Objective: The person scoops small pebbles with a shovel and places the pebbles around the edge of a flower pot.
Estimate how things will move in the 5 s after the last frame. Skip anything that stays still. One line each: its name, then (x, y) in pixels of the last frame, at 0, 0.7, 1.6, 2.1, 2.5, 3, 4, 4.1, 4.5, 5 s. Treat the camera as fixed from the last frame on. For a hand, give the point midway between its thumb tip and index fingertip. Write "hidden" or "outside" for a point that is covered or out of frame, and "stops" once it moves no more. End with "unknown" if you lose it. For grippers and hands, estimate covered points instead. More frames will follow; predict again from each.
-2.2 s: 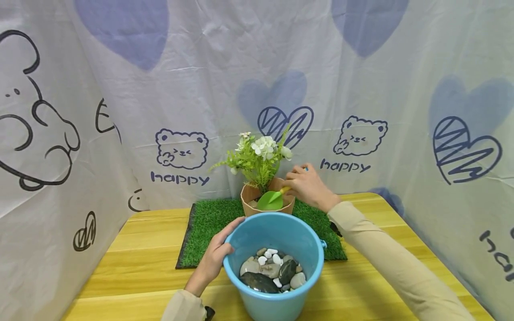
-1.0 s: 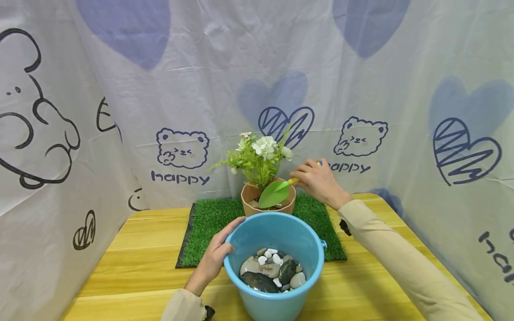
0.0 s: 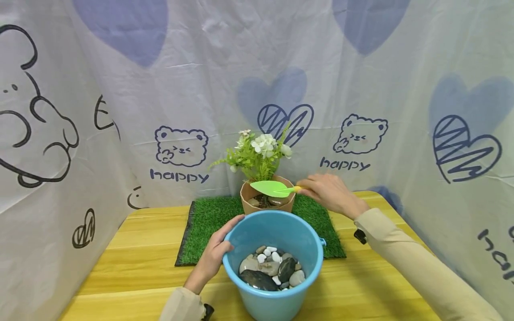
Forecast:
green shovel with yellow handle: (276, 189) (276, 202) (279, 224) (283, 252) (294, 262) (292, 268) (275, 256) (275, 256) (273, 258) (270, 258)
large dark oval stone: (259, 280) (259, 280) (259, 280) (259, 280) (259, 280) (259, 280) (253, 268) stops
right hand: (294, 190) (295, 202) (300, 218) (300, 235) (306, 239) (301, 245) (286, 238) (285, 238) (279, 241) (275, 241)

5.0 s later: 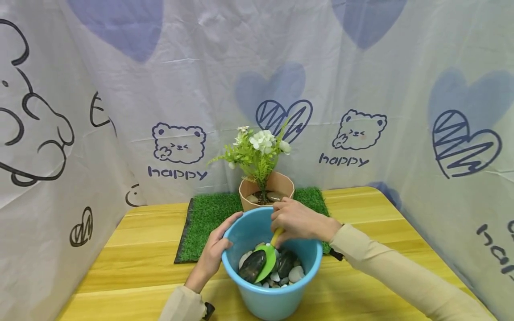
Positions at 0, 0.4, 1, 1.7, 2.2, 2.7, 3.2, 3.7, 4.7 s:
green shovel with yellow handle: (269, 255) (267, 247) (270, 234) (278, 229) (281, 229) (283, 227) (283, 228) (286, 228) (283, 196)
large dark oval stone: (252, 266) (249, 258) (251, 242) (259, 232) (262, 231) (264, 227) (264, 228) (267, 227) (265, 193)
right hand: (274, 238) (274, 232) (277, 220) (287, 215) (291, 217) (292, 217) (293, 218) (297, 220) (292, 194)

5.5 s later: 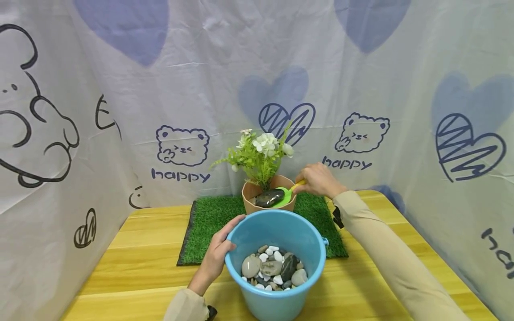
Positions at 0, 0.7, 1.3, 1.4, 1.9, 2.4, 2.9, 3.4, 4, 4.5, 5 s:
green shovel with yellow handle: (285, 194) (284, 189) (281, 188) (281, 190) (278, 189) (278, 186) (280, 189) (275, 198) (271, 213) (272, 218) (273, 234)
right hand: (291, 189) (296, 182) (293, 182) (293, 183) (293, 184) (293, 185) (296, 190) (291, 199) (288, 212) (290, 216) (294, 228)

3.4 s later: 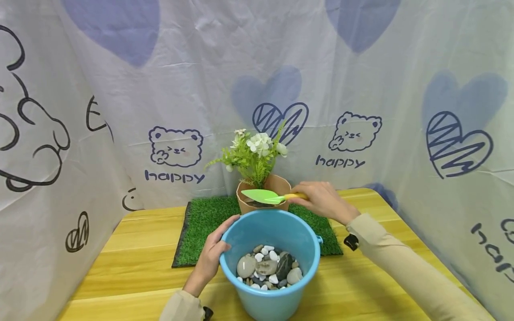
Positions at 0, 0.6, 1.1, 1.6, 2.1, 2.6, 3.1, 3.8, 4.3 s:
green shovel with yellow handle: (269, 197) (265, 213) (266, 217) (267, 234) (273, 254) (267, 265) (265, 263) (269, 260) (273, 257)
right hand: (286, 198) (283, 211) (285, 215) (288, 227) (290, 236) (283, 245) (277, 244) (283, 243) (289, 243)

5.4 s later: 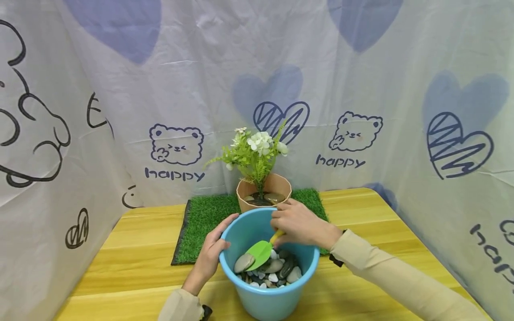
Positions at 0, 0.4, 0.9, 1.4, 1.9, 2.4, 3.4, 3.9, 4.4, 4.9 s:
green shovel with yellow handle: (262, 251) (262, 253) (262, 253) (262, 252) (262, 248) (262, 247) (271, 235) (274, 230) (278, 214) (280, 205)
smooth light grey-beige stone: (244, 262) (243, 263) (243, 262) (243, 262) (242, 257) (242, 256) (247, 237) (251, 231) (260, 210) (263, 201)
right hand: (274, 236) (274, 238) (274, 237) (274, 238) (273, 234) (274, 234) (285, 226) (288, 223) (291, 211) (292, 202)

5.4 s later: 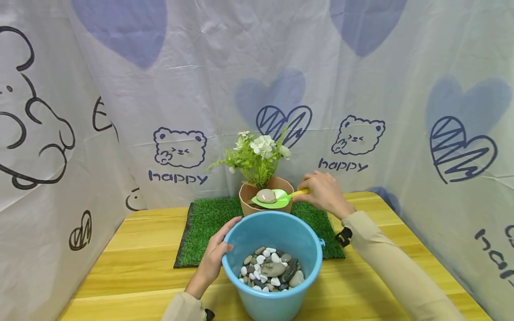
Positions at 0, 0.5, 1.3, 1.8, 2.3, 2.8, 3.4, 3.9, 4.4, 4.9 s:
green shovel with yellow handle: (281, 198) (279, 197) (280, 192) (279, 192) (277, 189) (276, 192) (277, 195) (274, 205) (272, 222) (276, 233)
smooth light grey-beige stone: (266, 196) (264, 200) (265, 209) (265, 209) (265, 209) hidden hidden hidden hidden hidden
right hand: (292, 196) (288, 192) (292, 186) (294, 188) (291, 189) (291, 194) (290, 199) (291, 209) (291, 221) (295, 227)

